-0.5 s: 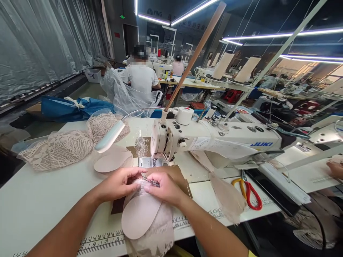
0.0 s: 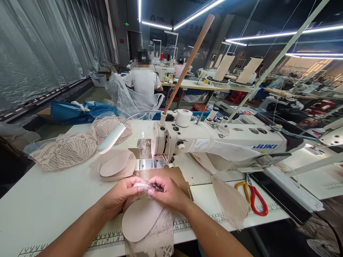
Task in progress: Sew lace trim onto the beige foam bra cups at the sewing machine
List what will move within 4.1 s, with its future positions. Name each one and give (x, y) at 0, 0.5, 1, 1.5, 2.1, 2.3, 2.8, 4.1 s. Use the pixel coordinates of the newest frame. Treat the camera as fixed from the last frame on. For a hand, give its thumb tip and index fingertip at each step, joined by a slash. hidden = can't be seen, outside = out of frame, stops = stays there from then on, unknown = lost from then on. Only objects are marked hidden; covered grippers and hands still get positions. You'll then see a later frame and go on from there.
beige foam bra cup with lace: (146, 219) (146, 220) (147, 220) (165, 212) (165, 217) (163, 216) stops
beige foam bra cup with lace: (116, 164) (116, 164) (116, 164) (121, 194) (122, 202) (121, 201) (124, 200) (128, 199)
small metal thread snips: (155, 186) (155, 188) (160, 180) (161, 197) (150, 178) (151, 178) (154, 176) (151, 180)
left hand: (145, 188)/(145, 190) (148, 191)/(148, 198) (144, 188)/(132, 198) (132, 169)/(130, 170) (138, 180)/(138, 179) (142, 183)/(139, 180) (145, 181)/(142, 187) (145, 183)/(134, 189)
right hand: (149, 192)/(147, 189) (150, 192)/(148, 188) (152, 184)/(152, 178) (168, 198)/(166, 201) (144, 182)/(147, 187) (145, 183)/(147, 188) (150, 178)/(145, 175) (147, 182)/(146, 182)

